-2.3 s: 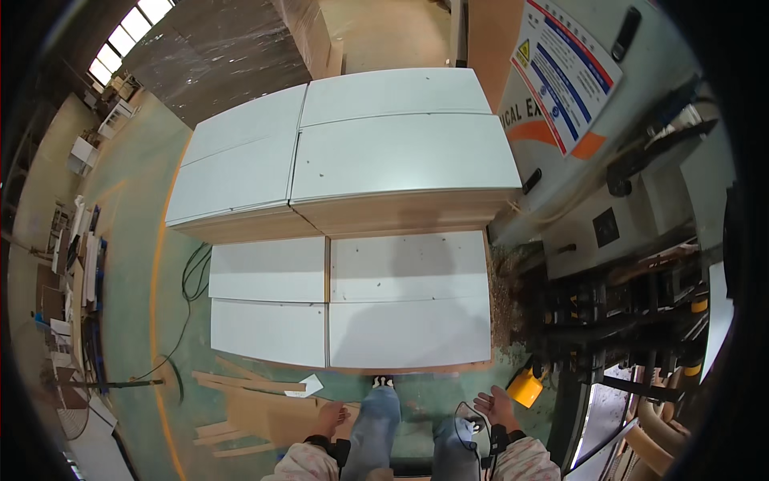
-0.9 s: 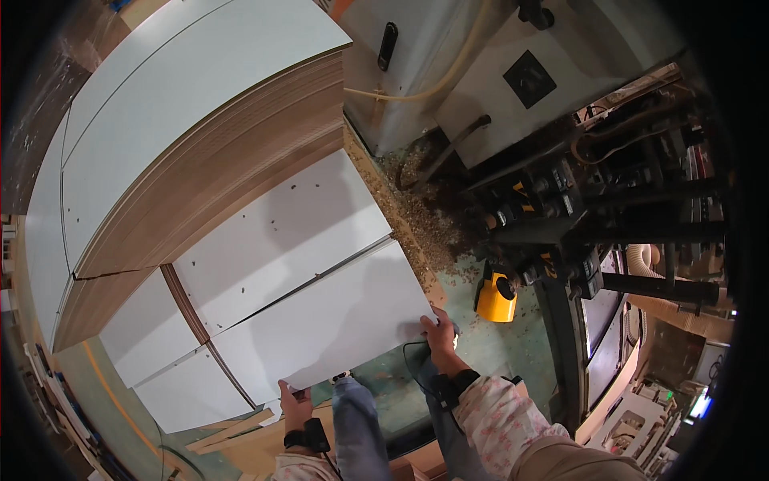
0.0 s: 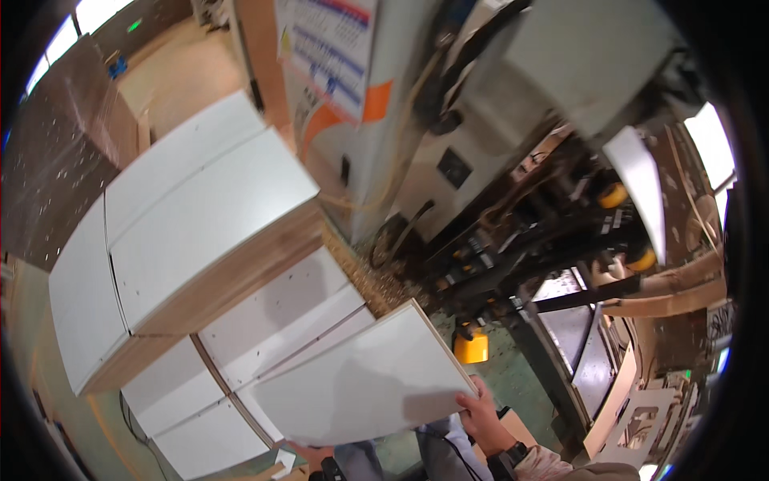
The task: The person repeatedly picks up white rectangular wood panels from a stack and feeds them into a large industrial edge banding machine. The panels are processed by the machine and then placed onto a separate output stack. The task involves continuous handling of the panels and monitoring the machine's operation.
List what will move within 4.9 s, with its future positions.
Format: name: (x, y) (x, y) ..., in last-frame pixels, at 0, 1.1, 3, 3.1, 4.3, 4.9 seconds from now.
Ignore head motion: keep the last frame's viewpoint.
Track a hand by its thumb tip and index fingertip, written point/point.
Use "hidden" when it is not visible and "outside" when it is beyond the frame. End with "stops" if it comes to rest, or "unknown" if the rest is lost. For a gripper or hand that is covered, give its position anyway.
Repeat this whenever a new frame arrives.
white rectangular wood panel: (361, 385) (641, 195) (646, 160) (647, 158) (656, 167) (643, 158)
left hand: (294, 437)/(300, 430) (611, 298)/(574, 309) (621, 223)/(605, 208) (620, 229)/(608, 212) (650, 236)/(634, 218) (630, 224)/(631, 199)
right hand: (454, 398)/(461, 386) (638, 228)/(639, 232) (653, 208)/(639, 204) (655, 208)/(640, 203) (646, 201)/(636, 206) (651, 284)/(641, 281)

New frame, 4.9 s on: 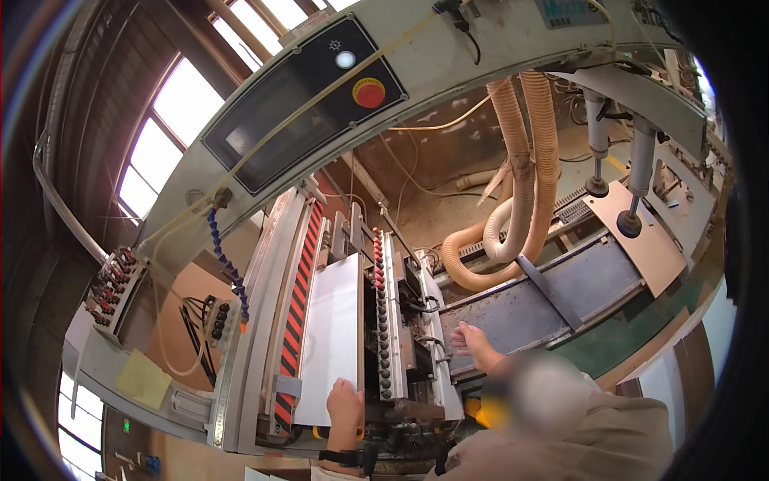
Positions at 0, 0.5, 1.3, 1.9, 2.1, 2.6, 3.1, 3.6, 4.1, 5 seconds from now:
white rectangular wood panel: hidden hidden hidden hidden (357, 328) (356, 329) (353, 333) (549, 336) (652, 384) (682, 389)
white rectangular wood panel: (332, 339) (333, 337) (336, 331) (334, 331) (328, 327) (329, 330) (310, 327) hidden hidden hidden
left hand: (362, 394)/(348, 384) (359, 390)/(342, 387) (357, 352)/(340, 327) (356, 352)/(344, 323) (349, 349)/(336, 322) (346, 350)/(332, 320) (305, 332)/(302, 309) (369, 345)/(368, 321) (571, 386)/(565, 386) (635, 390)/(634, 385)
right hand: (460, 323)/(454, 332) (475, 331)/(468, 339) (389, 349)/(384, 356) (356, 333)/(353, 344) (357, 332)/(354, 343) (352, 330)/(351, 343) (358, 333)/(358, 334) (531, 367)/(530, 361) (622, 415)/(624, 414) (649, 438)/(635, 436)

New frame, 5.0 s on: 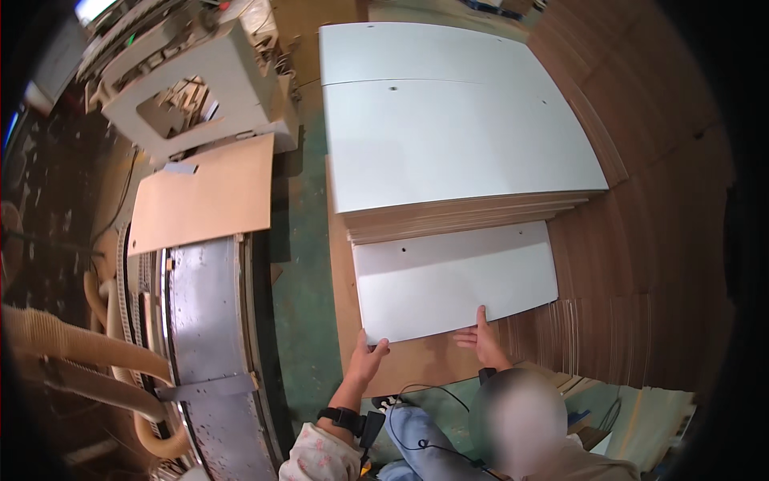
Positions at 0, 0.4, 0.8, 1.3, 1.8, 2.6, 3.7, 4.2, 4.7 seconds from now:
white rectangular wood panel: (457, 284) (384, 343) (384, 343) hidden hidden hidden hidden hidden hidden
left hand: (387, 339)/(376, 328) (365, 409)/(350, 409) (379, 478)/(383, 471) outside outside/(491, 480) outside/(495, 480) outside/(508, 479) outside unknown
right hand: (484, 307)/(463, 319) (399, 364)/(401, 372) outside outside outside outside outside unknown

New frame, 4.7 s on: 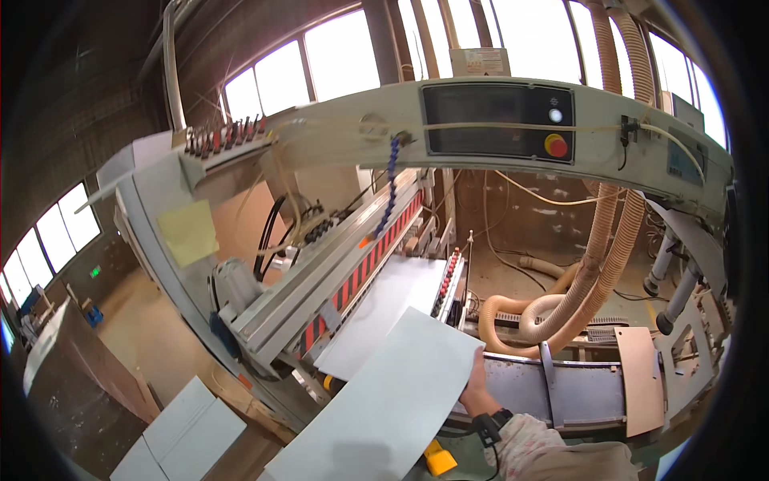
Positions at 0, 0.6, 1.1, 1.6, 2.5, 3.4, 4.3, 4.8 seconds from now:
white rectangular wood panel: (384, 409) (398, 320) (396, 313) (400, 309) (397, 317) (390, 319) (389, 318) (400, 313)
left hand: outside (361, 399)/(366, 407) (362, 389)/(361, 397) (395, 404)/(360, 394) (379, 378)/(368, 383) (402, 373)/(379, 370) (397, 383)/(372, 369) (377, 390)/(350, 381)
right hand: (478, 349)/(460, 346) (425, 325)/(442, 318) (428, 303)/(439, 303) (466, 284)/(464, 286) (449, 285)/(442, 286) (445, 295)/(443, 297) (451, 320)/(448, 322) (567, 370)/(559, 375)

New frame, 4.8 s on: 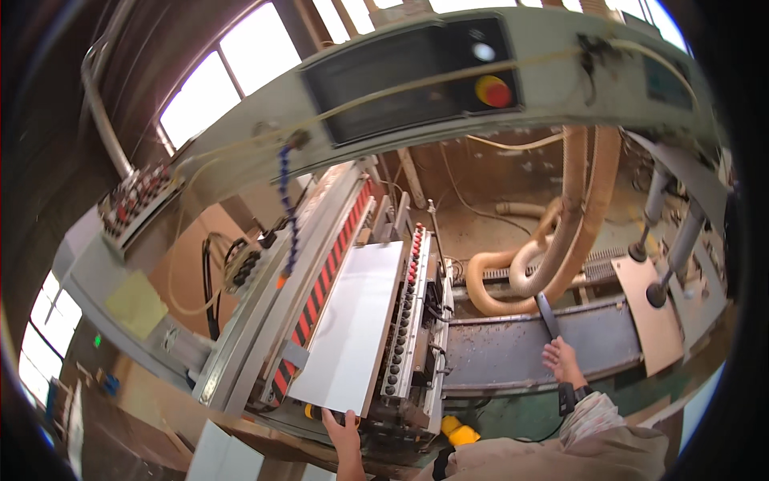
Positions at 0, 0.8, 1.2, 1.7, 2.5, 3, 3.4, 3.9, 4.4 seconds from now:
white rectangular wood panel: hidden hidden hidden (364, 323) (477, 342) (599, 417) (623, 466) outside (630, 469)
white rectangular wood panel: (353, 327) (364, 313) (370, 312) (356, 303) (369, 287) hidden hidden hidden (363, 321)
left hand: (351, 413)/(324, 408) (370, 350)/(356, 349) (367, 349)/(356, 349) (340, 335)/(331, 333) (349, 342)/(342, 343) (484, 415)/(476, 418) (591, 421)/(585, 423) (602, 453)/(601, 449) (547, 445)/(534, 439)
right hand: (557, 338)/(550, 343) (523, 377)/(515, 380) (469, 386)/(461, 390) (399, 336)/(389, 343) (482, 367)/(475, 364) (570, 445)/(573, 439) outside outside (576, 458)/(565, 465)

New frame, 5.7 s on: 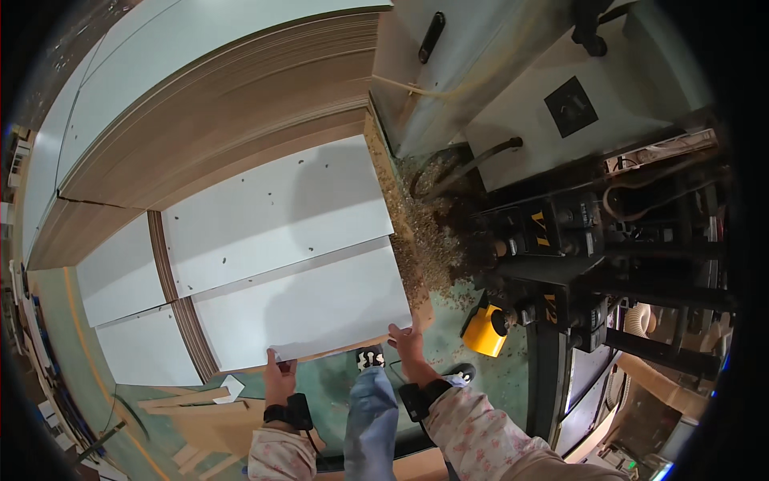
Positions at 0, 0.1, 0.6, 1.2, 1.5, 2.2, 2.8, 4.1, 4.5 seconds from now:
white rectangular wood panel: (300, 307) (302, 308) (305, 314) (324, 322) (357, 349) hidden hidden hidden hidden
left hand: (268, 351)/(280, 352) (269, 353)/(280, 353) (270, 358)/(282, 356) (265, 374)/(279, 364) (280, 387)/(292, 372) outside unknown
right hand: (390, 328)/(407, 312) (391, 328)/(407, 313) (408, 331)/(411, 326) (422, 336)/(416, 330) (465, 410)/(466, 386) unknown

